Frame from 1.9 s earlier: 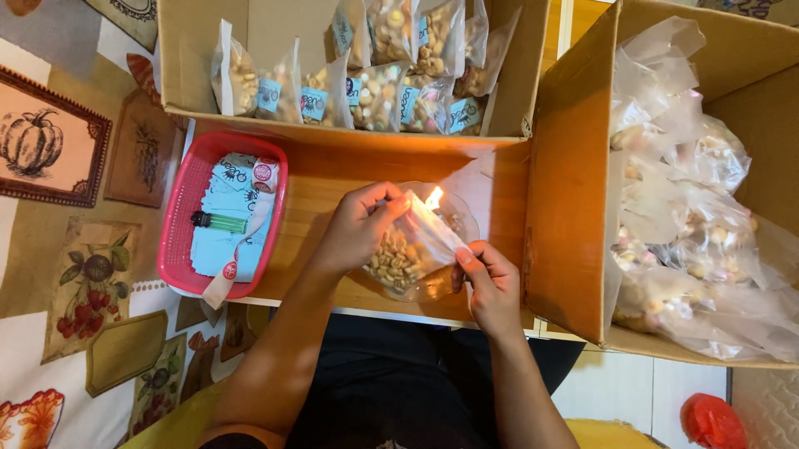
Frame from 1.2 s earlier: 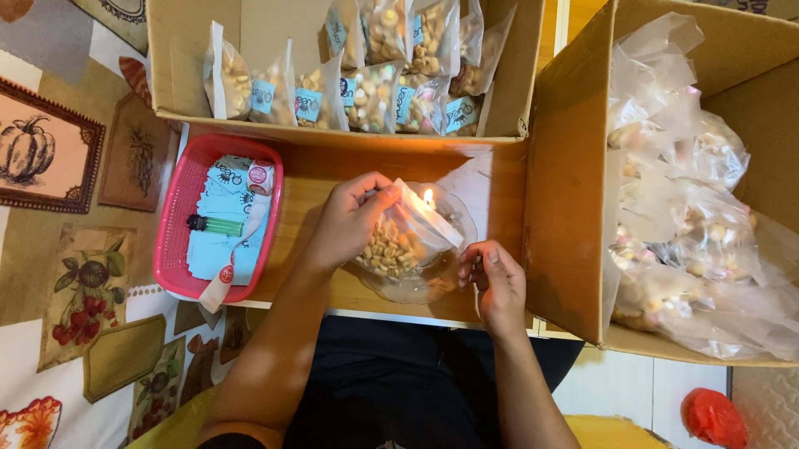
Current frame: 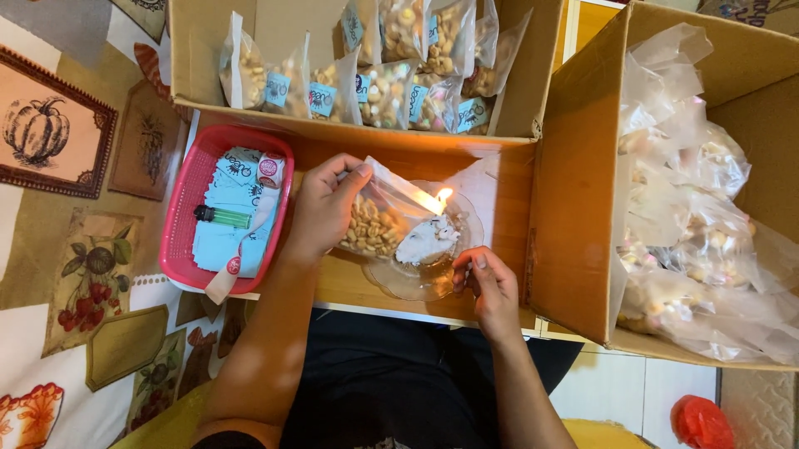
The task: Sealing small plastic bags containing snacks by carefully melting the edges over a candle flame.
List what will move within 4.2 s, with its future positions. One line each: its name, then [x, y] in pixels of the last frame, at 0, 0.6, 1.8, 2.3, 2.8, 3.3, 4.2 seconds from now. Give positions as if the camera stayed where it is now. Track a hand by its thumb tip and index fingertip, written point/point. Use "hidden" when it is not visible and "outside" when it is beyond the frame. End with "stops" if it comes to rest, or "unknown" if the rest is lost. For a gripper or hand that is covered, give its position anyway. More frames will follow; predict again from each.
clear bag of nuts with blue label: [382, 215] [396, 262] [406, 262] [413, 250] [420, 248] [435, 256] [450, 324]
left hand: [365, 170]/[375, 181] [385, 227]/[392, 241] [400, 217]/[405, 232] [422, 250]/[397, 246] [438, 247]/[406, 247] [450, 259]/[427, 252] [456, 342]/[435, 311]
right hand: [480, 255]/[456, 265] [458, 252]/[443, 257] [442, 245]/[435, 255] [445, 225]/[439, 233] [455, 227]/[447, 238] [469, 238]/[461, 246] [457, 274]/[457, 287]

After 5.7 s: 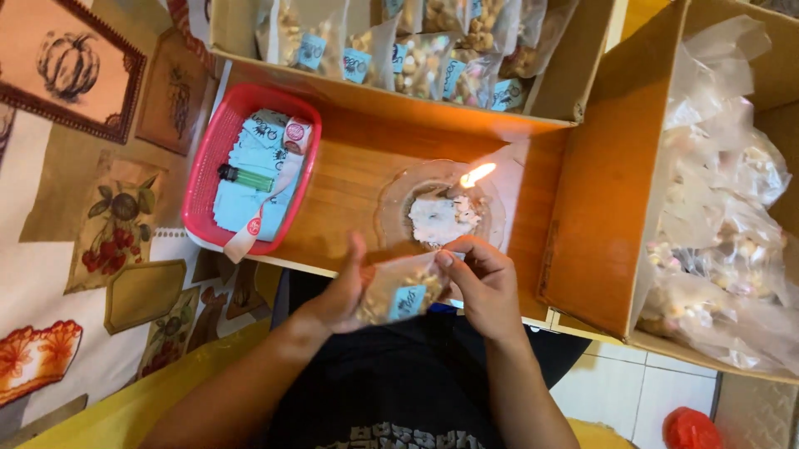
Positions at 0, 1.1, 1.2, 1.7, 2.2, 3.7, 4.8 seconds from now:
clear bag of nuts with blue label: [402, 291] [324, 210] [332, 220] [312, 234] [312, 234] [312, 234] [333, 237]
left hand: [348, 232]/[431, 258] [342, 232]/[320, 189] [348, 241]/[318, 197] [272, 236]/[238, 207] [237, 235]/[239, 231] [293, 249]/[300, 234] [321, 263]/[326, 250]
right hand: [436, 254]/[436, 263] [363, 206]/[364, 191] [367, 228]/[365, 216] [382, 279]/[379, 268] [281, 237]/[276, 225] [345, 247]/[337, 239] [328, 276]/[326, 253]

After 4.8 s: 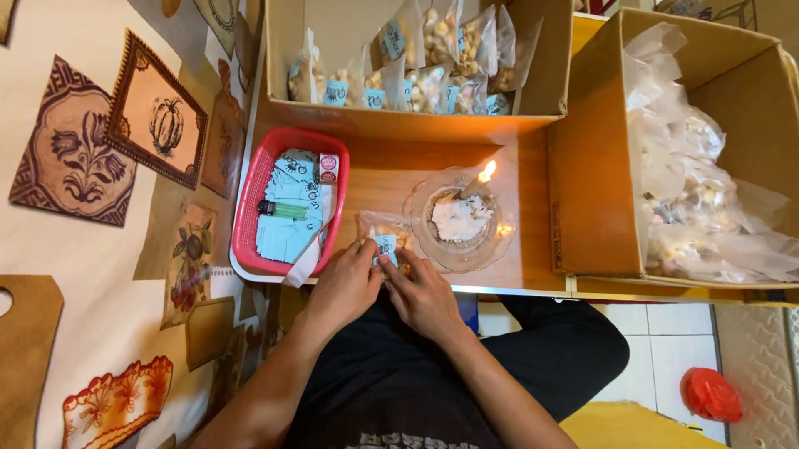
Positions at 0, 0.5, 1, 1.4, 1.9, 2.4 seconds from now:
round red sticker: hidden [387, 262] [394, 254] stops
left hand: [375, 273]/[376, 261] [381, 270]/[379, 258] [390, 257]/[385, 247] [391, 254]/[384, 243] [394, 250]/[381, 225] [397, 254]/[397, 230]
right hand: [386, 281]/[381, 261] [410, 301]/[407, 281] [521, 307]/[532, 315] [487, 294]/[500, 299] [473, 298]/[478, 279] [450, 244]/[452, 222]

